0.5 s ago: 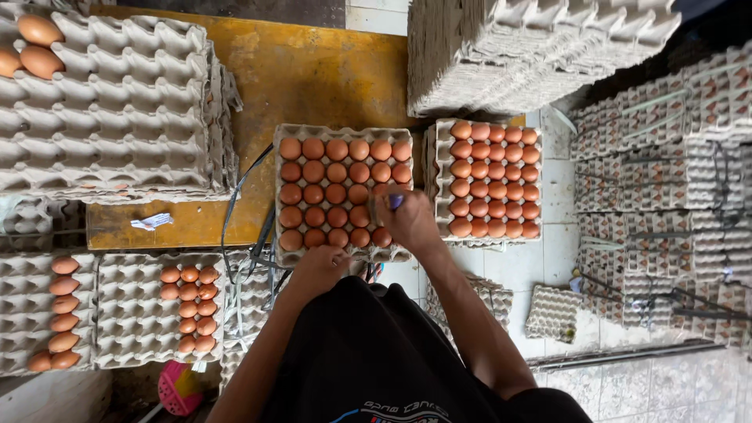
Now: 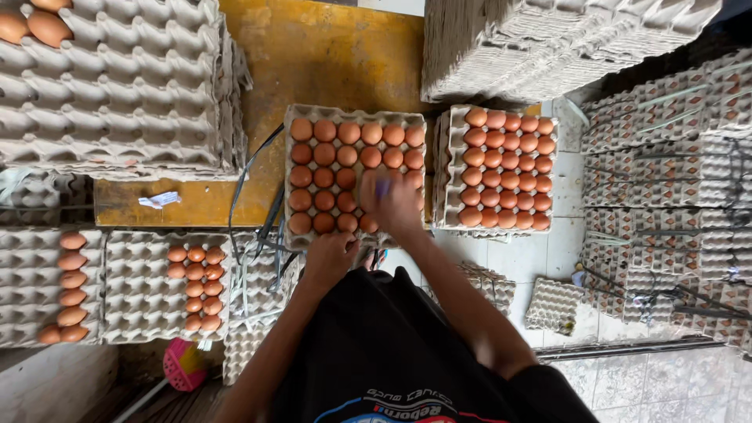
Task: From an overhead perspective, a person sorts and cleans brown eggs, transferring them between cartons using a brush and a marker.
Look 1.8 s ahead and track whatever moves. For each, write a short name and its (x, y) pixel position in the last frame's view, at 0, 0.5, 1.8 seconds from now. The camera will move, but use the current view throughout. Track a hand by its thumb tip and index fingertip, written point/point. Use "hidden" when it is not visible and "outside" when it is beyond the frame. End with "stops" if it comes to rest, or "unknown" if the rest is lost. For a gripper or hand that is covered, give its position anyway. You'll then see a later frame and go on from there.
small brush with purple handle: (377, 188) (353, 231) (322, 208)
left hand: (359, 237)/(344, 253) (331, 247)/(318, 264) (311, 244)/(307, 243)
right hand: (357, 176)/(369, 186) (339, 225)/(351, 240) (308, 196)/(320, 213)

